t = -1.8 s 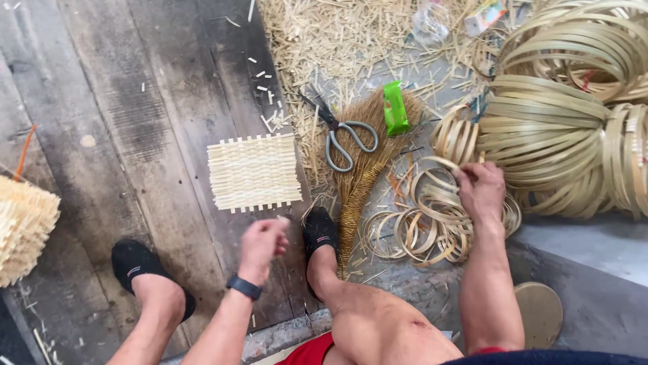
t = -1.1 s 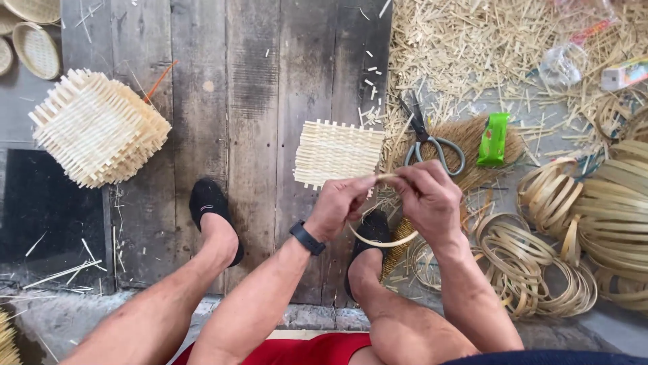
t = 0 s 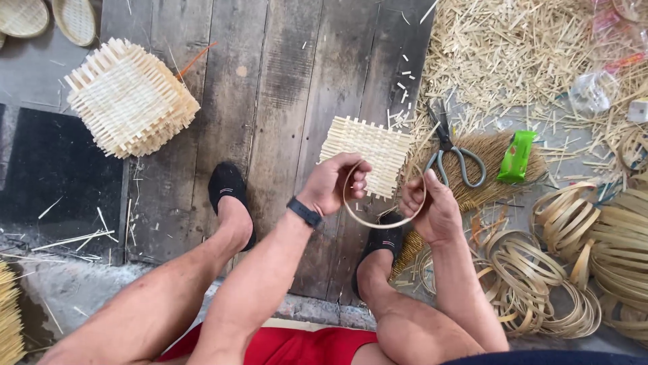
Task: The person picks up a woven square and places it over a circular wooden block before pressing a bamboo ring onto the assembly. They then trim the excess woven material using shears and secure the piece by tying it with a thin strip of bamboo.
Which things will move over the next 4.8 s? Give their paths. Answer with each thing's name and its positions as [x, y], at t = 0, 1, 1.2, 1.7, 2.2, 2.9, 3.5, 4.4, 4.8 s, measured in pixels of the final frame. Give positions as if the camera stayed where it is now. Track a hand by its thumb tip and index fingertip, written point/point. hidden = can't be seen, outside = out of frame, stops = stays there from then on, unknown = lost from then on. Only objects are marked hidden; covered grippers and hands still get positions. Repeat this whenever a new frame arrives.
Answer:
thin bamboo ring: [384, 193] [363, 167] [361, 157] [361, 157] [361, 157] [369, 155] [369, 153] [369, 156] [364, 160]
left hand: [356, 152]/[364, 168] [339, 142]/[340, 132] [334, 139]/[338, 132] [335, 147]/[333, 143] [332, 146]/[331, 145] [352, 121]/[355, 114] [369, 119]/[369, 120] [368, 124]/[359, 116] [347, 136]/[339, 142]
right hand: [432, 173]/[414, 186] [391, 167]/[397, 163] [387, 160]/[393, 158] [390, 159]/[396, 156] [388, 160]/[393, 157] [388, 157]/[388, 163] [375, 173]/[368, 183] [370, 117]/[374, 126] [350, 123]/[366, 133]

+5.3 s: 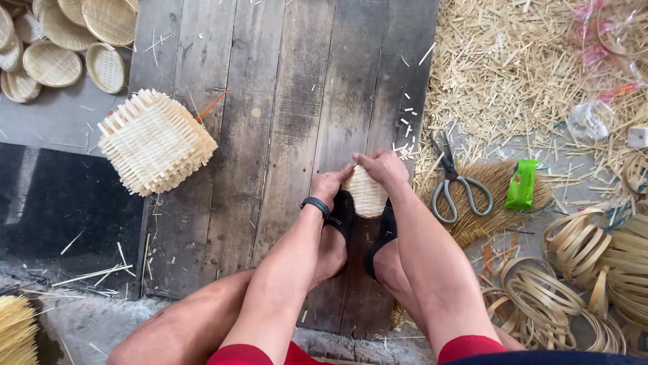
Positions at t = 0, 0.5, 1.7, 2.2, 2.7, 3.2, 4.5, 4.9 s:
grey-handled shears: [452, 176] [452, 176] [435, 215] [397, 221] [399, 201] [419, 201] [414, 196] [416, 196]
thin bamboo ring: [366, 189] [375, 191] [353, 190] [354, 189] [355, 186] [358, 186] [364, 185] [368, 186]
round wooden block: hidden hidden [358, 192] [360, 192] [359, 188] [361, 188] [371, 188] [373, 189]
left hand: [351, 166]/[350, 174] [362, 176]/[362, 168] [354, 202]/[364, 174] [370, 200]/[358, 165] [358, 205]/[354, 167] [356, 203]/[364, 164] [360, 202]/[381, 182] [363, 205]/[386, 190]
right hand: [354, 156]/[373, 168] [485, 189]/[496, 183] [422, 232]/[429, 233] [387, 228]/[397, 241] [387, 222]/[400, 234] [406, 216]/[415, 220] [420, 204]/[434, 204] [420, 207]/[434, 207]

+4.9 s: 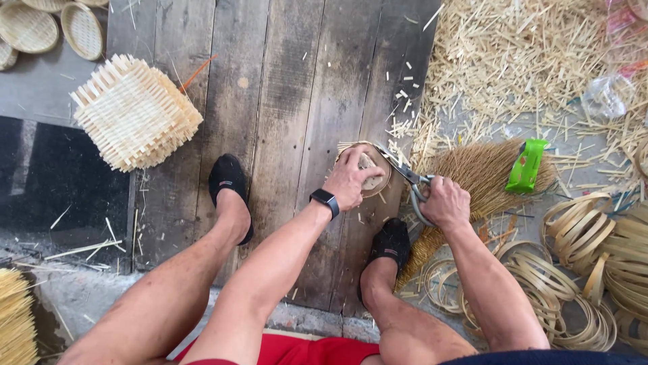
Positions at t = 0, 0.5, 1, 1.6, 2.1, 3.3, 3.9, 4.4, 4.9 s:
grey-handled shears: [414, 179] [418, 182] [417, 179] [410, 177] [408, 179] [454, 172] [448, 169] stops
thin bamboo ring: [362, 169] [362, 170] [366, 171] [364, 172] [360, 171] [364, 170] [380, 190] [364, 188] [365, 186]
woven bamboo square: [362, 169] [362, 170] [366, 171] [364, 172] [360, 171] [364, 170] [381, 189] [364, 188] [365, 186]
round wooden block: [369, 172] [367, 169] [369, 171] [371, 173] [370, 174] [365, 171] [376, 198] [368, 187] [369, 186]
left hand: [357, 189]/[381, 173] [371, 190]/[376, 173] [372, 185]/[363, 150] [359, 183]/[379, 157] [371, 186]/[369, 153] [366, 165]/[358, 135] [378, 165]/[378, 162] [345, 191]/[351, 190] [348, 190]/[352, 189]
right hand: [419, 191]/[434, 191] [427, 193]/[442, 193] [425, 190]/[442, 185] [414, 193]/[436, 182] [418, 190]/[432, 184] [442, 188]/[467, 189] [396, 185]/[398, 181] [387, 201]/[382, 202] [383, 199]/[383, 201]

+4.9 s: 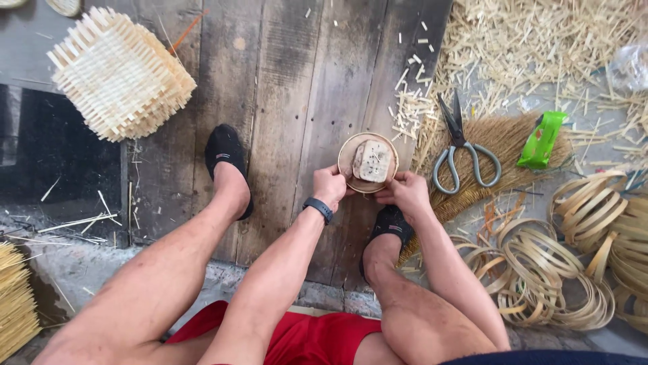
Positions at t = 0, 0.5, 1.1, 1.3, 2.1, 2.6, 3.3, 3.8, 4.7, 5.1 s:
thin bamboo ring: [368, 162] [373, 164] [357, 163] [346, 116] hidden hidden hidden hidden hidden hidden
woven bamboo square: [368, 162] [373, 162] [357, 163] [346, 116] hidden hidden hidden hidden hidden hidden
round wooden block: [372, 162] [379, 173] [401, 175] [411, 177] [362, 164] [355, 152] [357, 150] [357, 150] hidden hidden
woven bamboo square: hidden hidden hidden hidden hidden [112, 67] [124, 70] [138, 70] [365, 132] [326, 101]
left hand: [350, 166]/[354, 165] [366, 143]/[369, 137] [344, 146]/[341, 146] [321, 109]/[320, 109] [349, 140]/[347, 132] [165, 113]/[126, 89] [171, 120]/[140, 99] [133, 97]/[120, 100] [327, 127]/[323, 127] [287, 106]/[285, 109]
right hand: [387, 175]/[386, 177] [369, 172]/[382, 169] [406, 177]/[400, 174] [420, 181]/[411, 178] [382, 167]/[376, 159] [383, 161]/[373, 160] [391, 172]/[379, 175] [389, 171]/[380, 174] [414, 141]/[399, 137] [392, 151]/[391, 145]

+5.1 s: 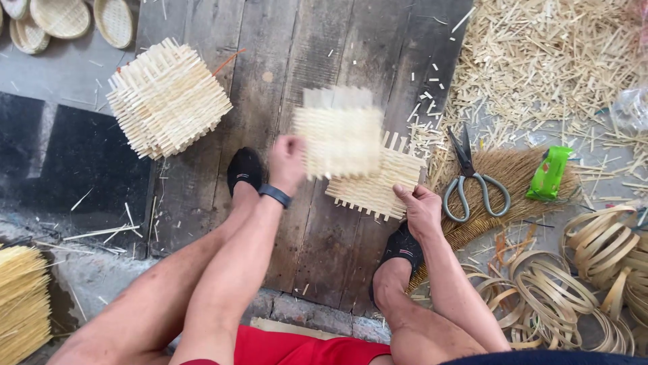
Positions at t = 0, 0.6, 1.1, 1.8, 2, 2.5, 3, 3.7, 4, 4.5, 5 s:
woven bamboo square: [377, 182] [370, 176] stops
woven bamboo square: [338, 137] [296, 111] stops
thin bamboo ring: hidden hidden hidden hidden hidden [585, 307] [476, 255] [402, 264] [409, 254] [392, 221] [377, 202]
left hand: [302, 139]/[300, 141] [341, 177]/[337, 173] [355, 202]/[345, 198] [358, 208]/[358, 208] [370, 219]/[370, 219] [386, 229]/[385, 224] [449, 220]/[452, 228] [399, 184]/[391, 227] [388, 173]/[390, 216] [377, 172]/[375, 187] [360, 152]/[354, 170]
right hand: [397, 187]/[397, 181] [392, 187]/[395, 185] [392, 188]/[397, 186] [573, 261]/[587, 263] [604, 310]/[606, 304] [594, 314]/[592, 310] [531, 277]/[517, 275] [396, 230]/[400, 219] [393, 218]/[397, 208] [442, 198]/[421, 212] [424, 201]/[409, 207]

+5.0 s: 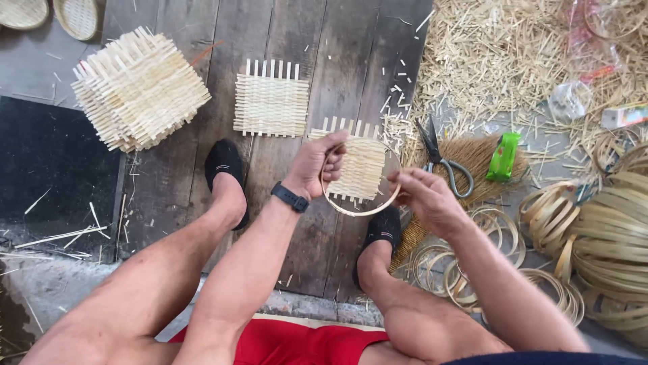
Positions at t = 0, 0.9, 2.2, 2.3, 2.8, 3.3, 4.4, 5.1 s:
woven bamboo square: [350, 164] [350, 164] [350, 164] [350, 164] [348, 161] [353, 152] [345, 164] [346, 150]
thin bamboo ring: [361, 176] [343, 158] [342, 167] [340, 168] [344, 166] [350, 157] [345, 165] [344, 152]
left hand: [342, 130]/[337, 148] [317, 154]/[313, 152] [317, 150]/[313, 150] [316, 153]/[313, 153] [342, 133]/[347, 132] [349, 129]/[351, 130] [334, 145]/[326, 137] [340, 182]/[350, 157]
right hand: [406, 171]/[392, 179] [370, 158]/[374, 157] [367, 160]/[372, 159] [366, 167]/[371, 166] [334, 190]/[330, 199] [372, 148]/[377, 150] [392, 118]/[396, 112] [425, 183]/[448, 167]

